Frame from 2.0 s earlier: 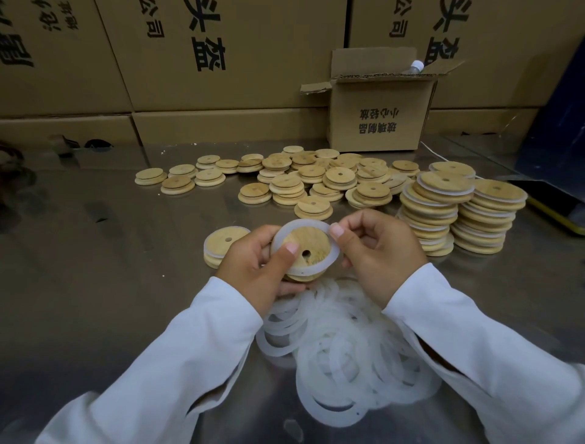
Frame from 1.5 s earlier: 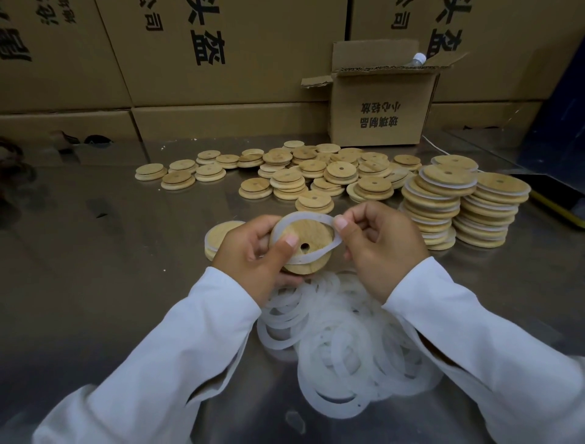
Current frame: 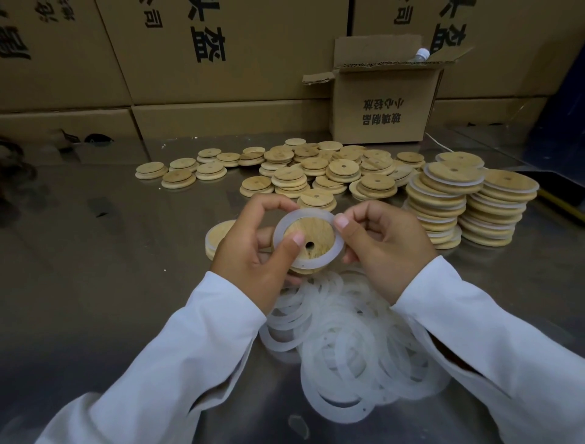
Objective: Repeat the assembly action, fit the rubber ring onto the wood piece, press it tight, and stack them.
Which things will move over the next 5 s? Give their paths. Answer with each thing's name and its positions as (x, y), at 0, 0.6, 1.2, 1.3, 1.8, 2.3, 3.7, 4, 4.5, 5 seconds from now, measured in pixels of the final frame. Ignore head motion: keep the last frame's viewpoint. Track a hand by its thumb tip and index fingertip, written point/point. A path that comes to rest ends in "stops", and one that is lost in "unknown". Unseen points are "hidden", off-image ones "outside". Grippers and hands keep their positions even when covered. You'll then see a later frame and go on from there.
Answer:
round wooden lid: (309, 243) (308, 243) (305, 242) (304, 241) (301, 236) (304, 232) (311, 255) (307, 247) (305, 255) (300, 253)
translucent rubber ring: (308, 239) (308, 235) (304, 237) (304, 236) (303, 233) (303, 231) (312, 256) (309, 248) (307, 256) (302, 253)
left hand: (304, 230)/(299, 207) (301, 227)/(302, 207) (298, 227)/(299, 203) (299, 227)/(299, 197) (288, 227)/(297, 215) (300, 222)/(300, 203) (311, 242)/(314, 225) (302, 233)/(306, 217) (304, 240)/(309, 226) (300, 239)/(299, 226)
right hand: (330, 214)/(333, 226) (335, 210)/(336, 223) (329, 214)/(327, 230) (328, 216)/(328, 230) (326, 213)/(327, 226) (329, 216)/(333, 218) (327, 223)/(336, 235) (327, 217)/(332, 226) (320, 226)/(326, 235) (321, 234)/(325, 245)

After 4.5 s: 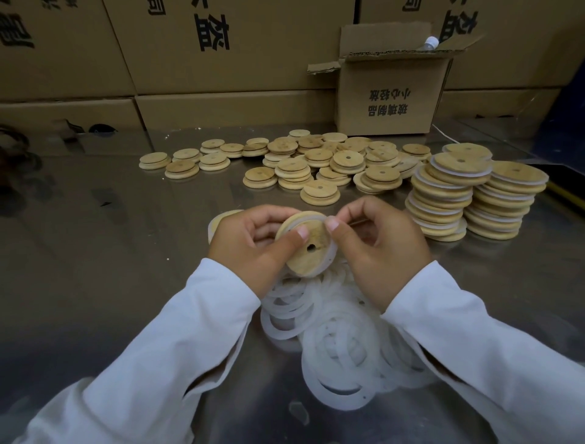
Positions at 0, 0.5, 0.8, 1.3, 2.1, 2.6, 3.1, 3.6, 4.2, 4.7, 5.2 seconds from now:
round wooden lid: (307, 244) (303, 242) (304, 250) (302, 248) (297, 238) (295, 231) (286, 220) (288, 219) (297, 224) (298, 230) (296, 230)
translucent rubber ring: (309, 245) (305, 243) (306, 252) (304, 248) (298, 238) (297, 231) (289, 219) (293, 218) (299, 223) (299, 229) (298, 229)
left hand: (307, 230)/(312, 215) (302, 229)/(302, 216) (310, 236)/(313, 228) (305, 234)/(313, 225) (300, 227)/(304, 214) (290, 223)/(301, 212) (281, 210)/(293, 199) (284, 209)/(295, 196) (295, 213)/(301, 202) stops
right hand: (323, 216)/(329, 225) (324, 224)/(328, 234) (323, 224)/(327, 236) (327, 220)/(331, 230) (321, 219)/(328, 232) (322, 214)/(326, 227) (320, 211)/(323, 223) (326, 208)/(331, 219) (330, 208)/(332, 221) (325, 215)/(327, 233) (322, 217)/(327, 236)

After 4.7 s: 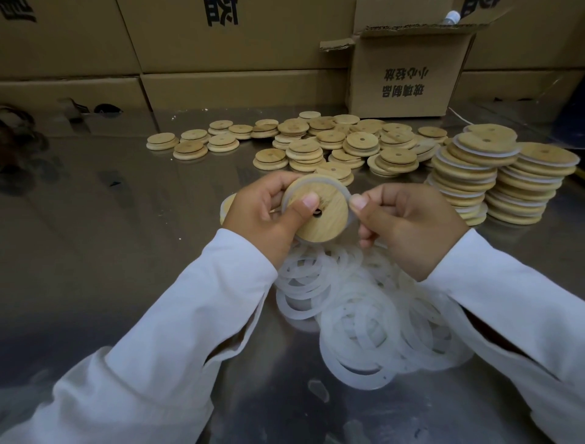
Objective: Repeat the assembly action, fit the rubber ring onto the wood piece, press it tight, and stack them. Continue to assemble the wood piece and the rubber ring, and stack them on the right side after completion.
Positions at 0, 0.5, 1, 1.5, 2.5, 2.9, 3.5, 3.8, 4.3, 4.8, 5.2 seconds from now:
round wooden lid: (316, 210) (314, 210) (309, 208) (309, 206) (307, 202) (299, 195) (269, 181) (304, 192) (319, 204) (241, 188) (239, 198)
translucent rubber ring: (317, 209) (316, 209) (311, 208) (312, 207) (308, 202) (300, 196) (270, 182) (304, 192) (319, 207) (241, 187) (239, 197)
left hand: (315, 194)/(323, 182) (316, 195)/(321, 182) (303, 193)/(312, 187) (303, 190)/(313, 185) (304, 188)/(311, 184) (290, 178)/(297, 181) (258, 168)/(265, 172) (302, 195)/(294, 186) (324, 215)/(321, 188) (242, 179)/(228, 170) (226, 181)/(203, 178)
right hand: (344, 194)/(347, 213) (341, 197)/(346, 215) (332, 209)/(335, 219) (337, 210)/(340, 224) (329, 216)/(337, 223) (327, 215)/(341, 190) (327, 215)/(331, 203) (331, 208)/(331, 175) (339, 194)/(348, 194) (349, 198)/(356, 177) (360, 191)/(363, 172)

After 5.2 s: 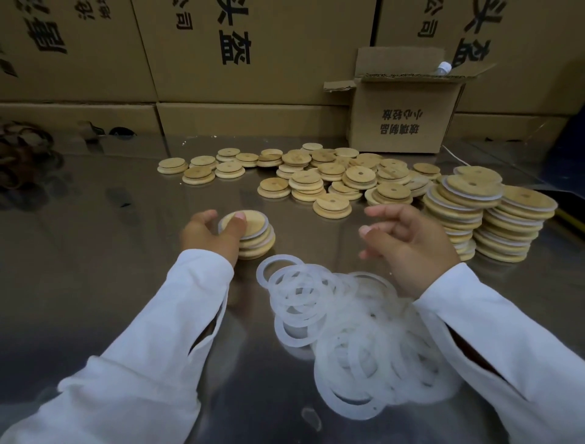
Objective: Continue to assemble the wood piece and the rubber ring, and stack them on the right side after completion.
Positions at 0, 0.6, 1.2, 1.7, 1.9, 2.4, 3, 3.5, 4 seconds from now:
round wooden lid: (332, 205) (331, 205) (341, 212) (363, 224) (339, 234) (341, 238) (329, 228) (362, 251) (375, 259)
translucent rubber ring: hidden hidden hidden hidden hidden (366, 288) (373, 271) (378, 264) (375, 257)
left hand: (233, 210)/(211, 206) (320, 237)/(317, 244) (290, 192)/(307, 221) (345, 198)/(351, 207) (323, 208)/(338, 214) (328, 212)/(341, 218) (314, 209)/(322, 211) (350, 228)/(360, 232) (373, 242)/(380, 238)
right hand: (356, 226)/(359, 209) (322, 202)/(351, 210) (338, 219)/(343, 207) (382, 236)/(380, 209) (375, 260)/(376, 267) (376, 270)/(375, 274) (379, 246)/(371, 243) (380, 234)/(382, 232) (386, 230)/(389, 211)

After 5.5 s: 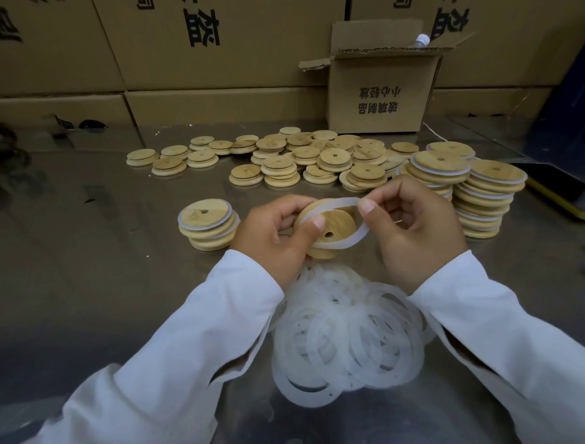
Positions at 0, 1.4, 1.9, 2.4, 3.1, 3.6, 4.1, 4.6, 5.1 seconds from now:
round wooden lid: (326, 230) (329, 219) (328, 216) (333, 207) (325, 240) (325, 227) (320, 228) (327, 247) (328, 242)
translucent rubber ring: (334, 223) (329, 216) (329, 215) (334, 205) (327, 240) (328, 228) (320, 228) (327, 248) (329, 242)
left hand: (323, 215)/(335, 206) (314, 204)/(326, 196) (315, 201)/(325, 199) (318, 198)/(322, 185) (335, 224)/(331, 212) (328, 217)/(326, 203) (317, 209)/(315, 209) (331, 224)/(330, 218) (332, 223)/(332, 208)
right hand: (355, 200)/(361, 205) (356, 200)/(352, 204) (355, 198)/(354, 198) (349, 200)/(361, 206) (346, 212)/(347, 219) (350, 200)/(351, 207) (340, 214)/(347, 212) (340, 220)/(343, 222) (345, 211)/(347, 216)

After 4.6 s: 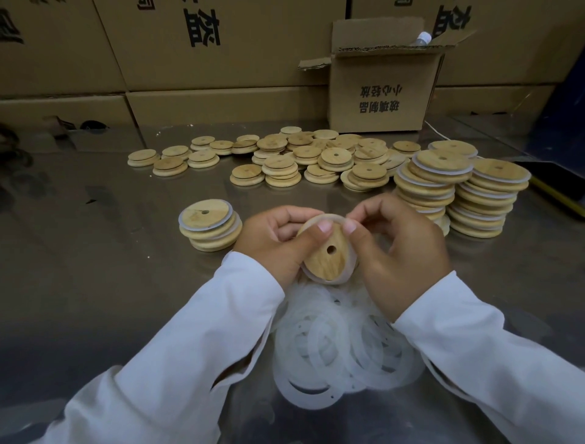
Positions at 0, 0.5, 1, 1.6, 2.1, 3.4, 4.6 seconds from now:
round wooden lid: (328, 248) (329, 242) (323, 235) (320, 238) (317, 227) (319, 231) (316, 234)
translucent rubber ring: (328, 249) (330, 242) (325, 237) (323, 238) (321, 229) (321, 233) (318, 237)
left hand: (332, 225)/(331, 218) (333, 223)/(333, 208) (326, 215)/(326, 202) (326, 221)/(332, 212) (324, 212)/(329, 201) (317, 215)/(319, 205) (323, 220)/(330, 212)
right hand: (341, 220)/(344, 223) (346, 211)/(348, 216) (342, 213)/(349, 217) (342, 217)/(348, 224) (346, 209)/(350, 217) (342, 216)/(349, 224) (348, 216)/(350, 232)

